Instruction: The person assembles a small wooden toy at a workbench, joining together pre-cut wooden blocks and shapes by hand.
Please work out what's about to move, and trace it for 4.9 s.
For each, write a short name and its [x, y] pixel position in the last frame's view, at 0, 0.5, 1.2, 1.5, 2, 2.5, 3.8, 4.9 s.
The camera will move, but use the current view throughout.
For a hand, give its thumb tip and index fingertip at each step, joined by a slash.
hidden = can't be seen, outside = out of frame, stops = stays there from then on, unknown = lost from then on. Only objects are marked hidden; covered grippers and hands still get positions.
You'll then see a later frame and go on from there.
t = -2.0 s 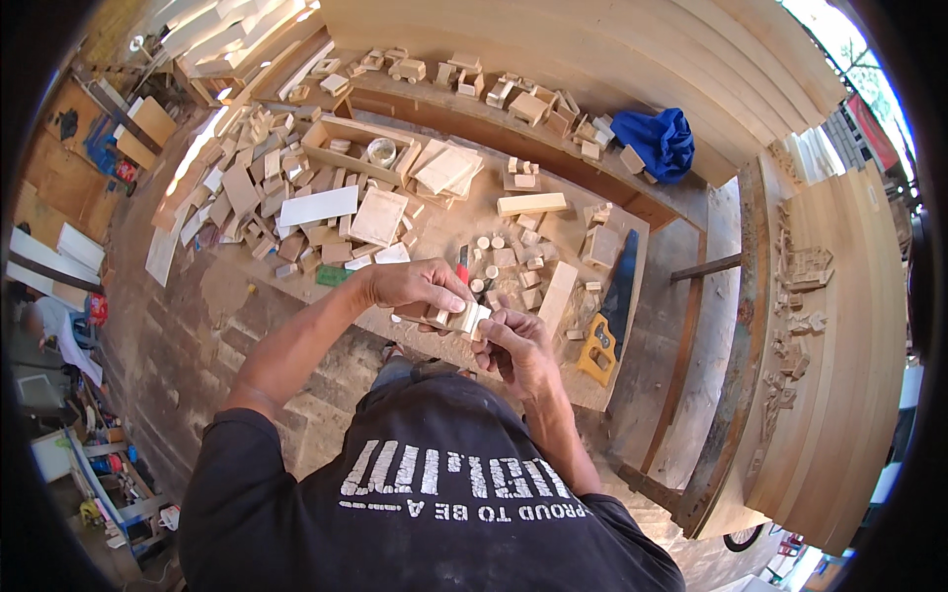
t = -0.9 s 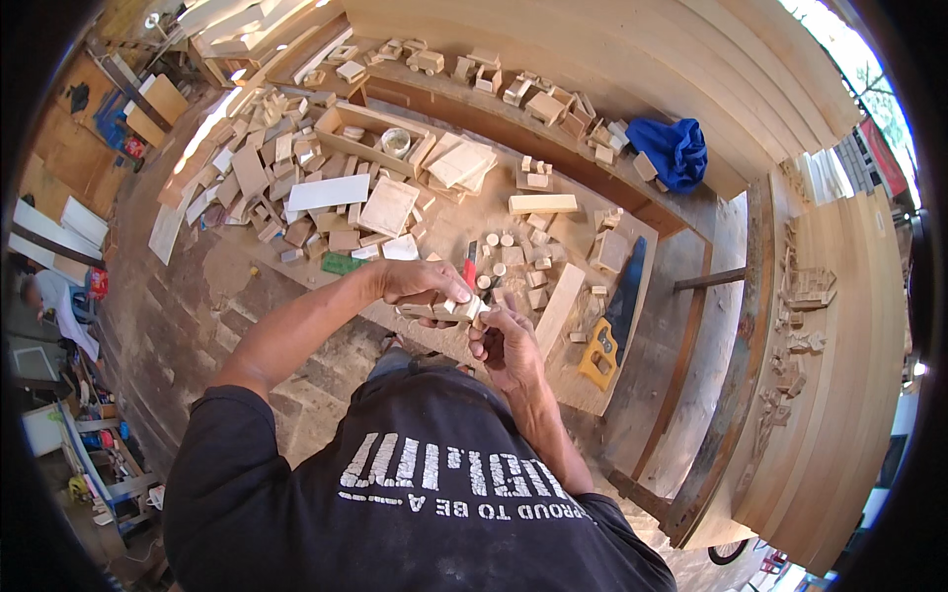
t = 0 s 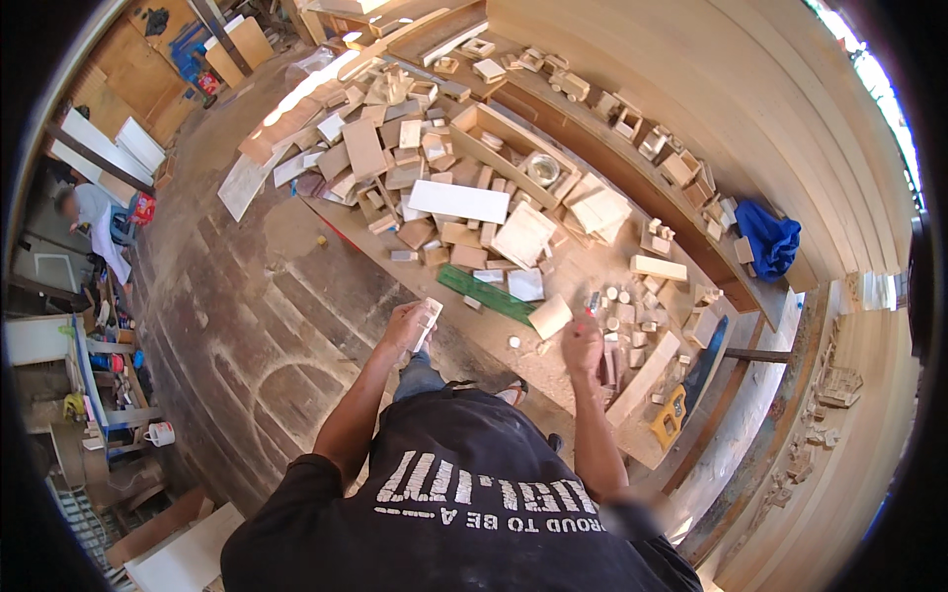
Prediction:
wooden toy car body: [425, 323] [401, 287] [399, 257] [362, 257] [442, 256] [428, 282] [493, 318] [572, 323]
left hand: [427, 304]/[435, 312] [406, 276]/[412, 282] [388, 256]/[393, 266] [375, 242]/[381, 252] [455, 244]/[457, 258] [440, 272]/[443, 283] [505, 303]/[506, 314] [582, 313]/[582, 319]
right hand: [569, 323]/[574, 311] [481, 301]/[484, 281] [481, 216]/[501, 193] [466, 211]/[487, 197] [548, 291]/[552, 290] [553, 278]/[560, 275] [643, 310]/[648, 300] [666, 341]/[674, 333]

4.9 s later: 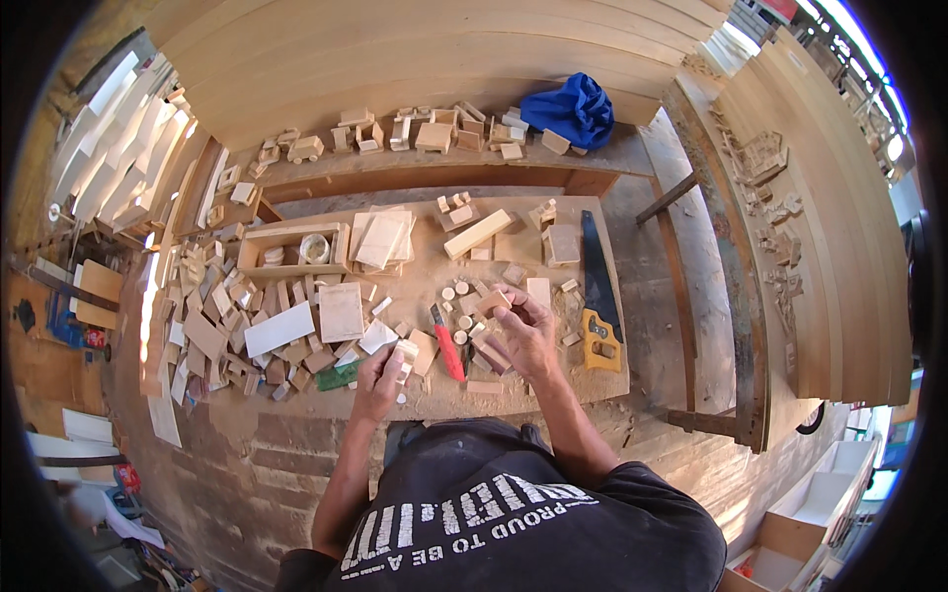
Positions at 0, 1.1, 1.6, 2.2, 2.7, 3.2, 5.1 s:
wooden toy car body: [401, 366] [435, 356] [437, 371] [446, 372] [447, 371] [431, 372] [423, 378]
small flat wooden piece: [493, 302] [462, 332] [465, 342] [473, 343] [470, 339] [463, 350] [485, 356]
left hand: [399, 353]/[411, 353] [435, 361]/[440, 337] [442, 381]/[441, 350] [451, 380]/[444, 352] [449, 378]/[443, 350] [431, 371]/[447, 360] [422, 363]/[447, 371]
right hand: [498, 310]/[502, 295] [468, 335]/[468, 331] [471, 349]/[462, 329] [480, 346]/[471, 319] [481, 345]/[469, 321] [462, 363]/[453, 328] [467, 378]/[456, 342]

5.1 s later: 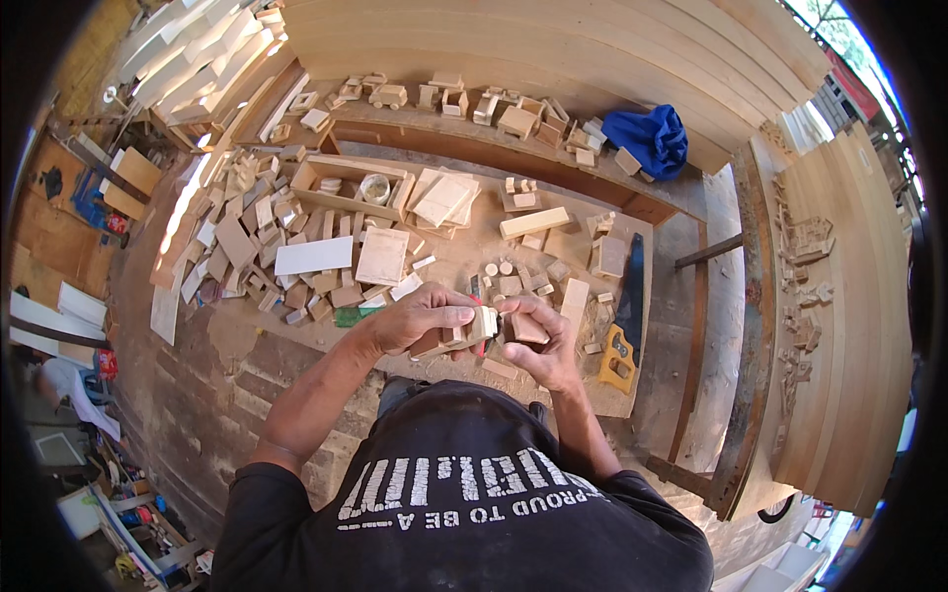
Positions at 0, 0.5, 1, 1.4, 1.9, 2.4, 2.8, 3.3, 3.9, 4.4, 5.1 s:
small flat wooden piece: [527, 329] [521, 332] [525, 331] [522, 325] [504, 309] [505, 306] [507, 304] [507, 303] [494, 304] [487, 317] [493, 296]
left hand: [470, 316]/[487, 332] [475, 319]/[492, 331] [477, 320]/[493, 321] [478, 314]/[489, 322] [479, 302]/[491, 319] [484, 299]/[494, 316] [486, 299]/[494, 313] [487, 300]/[494, 313] [471, 303]/[481, 319] [454, 308]/[469, 314] [471, 294]/[477, 306]
right hand: [505, 345]/[503, 308] [493, 344]/[490, 315] [497, 342]/[496, 316] [498, 342]/[496, 309] [510, 322]/[511, 294] [510, 319]/[513, 301] [510, 321]/[514, 301] [515, 323]/[514, 304] [499, 329]/[502, 308] [482, 338]/[484, 317] [497, 307]/[487, 295]

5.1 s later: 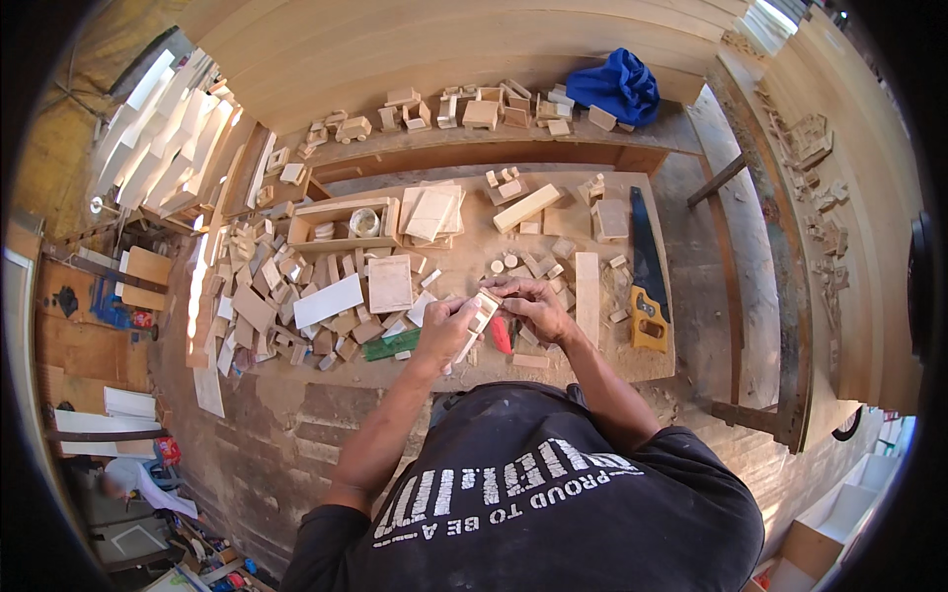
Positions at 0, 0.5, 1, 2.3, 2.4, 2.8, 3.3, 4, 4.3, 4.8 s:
wooden toy car body: [474, 321] [474, 323] [469, 326] [443, 350] [443, 351] [434, 320] [429, 309] [426, 314] [425, 314] [458, 326]
small flat wooden piece: [496, 296] [496, 298] [495, 302] [522, 288] [510, 285] [496, 281] stops
left hand: [475, 299]/[486, 309] [475, 302]/[485, 311] [470, 307]/[485, 312] [431, 328]/[458, 330] [430, 328]/[457, 329] [404, 302]/[427, 294] [401, 290]/[427, 286] [400, 291]/[420, 287] [394, 296]/[398, 279] [421, 315]/[428, 293]
right hand: [504, 304]/[491, 295] [504, 308]/[492, 298] [500, 317]/[490, 306] [514, 293]/[521, 283] [504, 286]/[509, 275] [468, 348]/[461, 324] [457, 340]/[453, 317] [452, 348]/[443, 323] [455, 354]/[452, 316] [478, 360]/[466, 338]

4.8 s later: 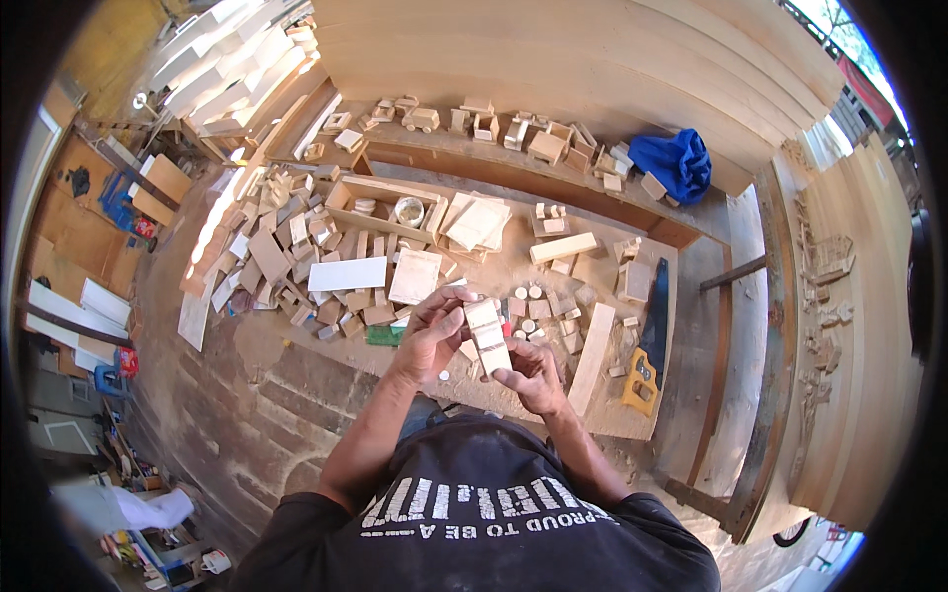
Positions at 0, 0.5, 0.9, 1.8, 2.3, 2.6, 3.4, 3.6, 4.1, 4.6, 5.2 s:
wooden toy car body: [487, 336] [467, 355] [451, 349] [443, 346] [458, 341] [465, 338] [458, 340] [459, 342] [464, 339] [467, 331] [494, 302]
left hand: [460, 315]/[472, 297] [434, 324]/[450, 306] [430, 327]/[448, 304] [434, 357]/[443, 319] [448, 358]/[468, 330] [450, 356]/[473, 333] [447, 351]/[472, 337] [443, 350]/[471, 339] [445, 334]/[469, 340] [435, 329]/[480, 323] [469, 327]/[492, 288]
right hand: [493, 373]/[487, 349] [477, 394]/[465, 368] [458, 383]/[450, 366] [435, 375]/[444, 363] [445, 374]/[451, 367] [480, 370]/[491, 350] [471, 367]/[499, 336] [470, 368]/[498, 335] [471, 369]/[489, 340] [487, 374]/[505, 346] [488, 337]/[506, 312]

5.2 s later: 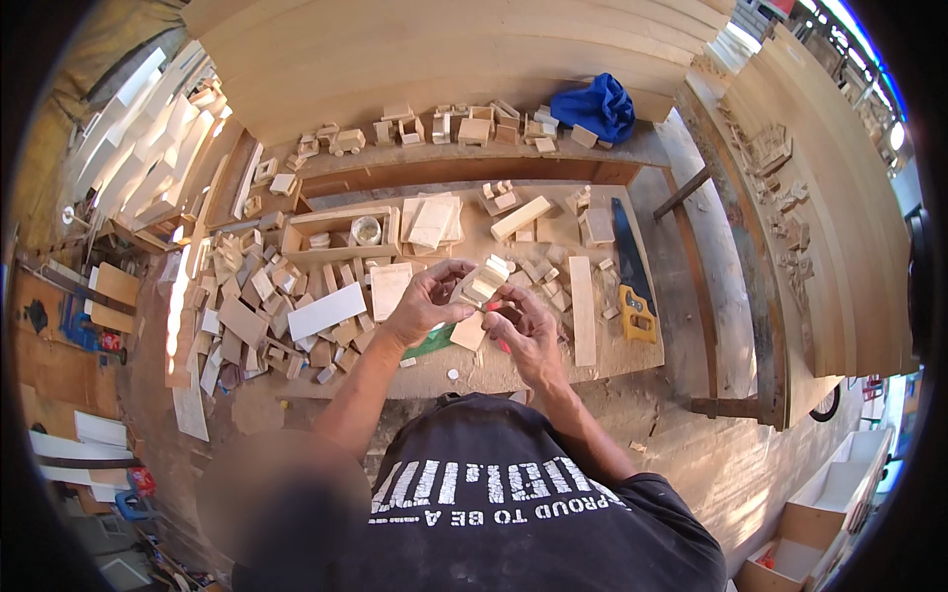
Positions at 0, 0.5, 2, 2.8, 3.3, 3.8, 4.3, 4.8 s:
wooden toy car body: [481, 283] [477, 281] [547, 341] [444, 355] [431, 359] [427, 335] [435, 313] [448, 307]
red utility knife: [502, 340] [502, 340] [502, 340] [502, 340] [491, 310] [485, 343] [493, 369] [494, 357]
narrow wooden stick: hidden hidden [491, 302] [454, 276] stops
left hand: [467, 314]/[475, 272] [481, 307]/[466, 277] [490, 317]/[484, 311] [450, 354]/[442, 339] [440, 369]/[435, 348] [429, 350]/[424, 326] [434, 331]/[426, 301] [449, 324]/[443, 294]
right hand: [489, 317]/[495, 289] [482, 306]/[485, 280] [545, 346]/[546, 333] [505, 334]/[508, 328] [494, 326]/[502, 319] [497, 319]/[491, 316] [502, 336]/[498, 345] [498, 342]/[505, 337]

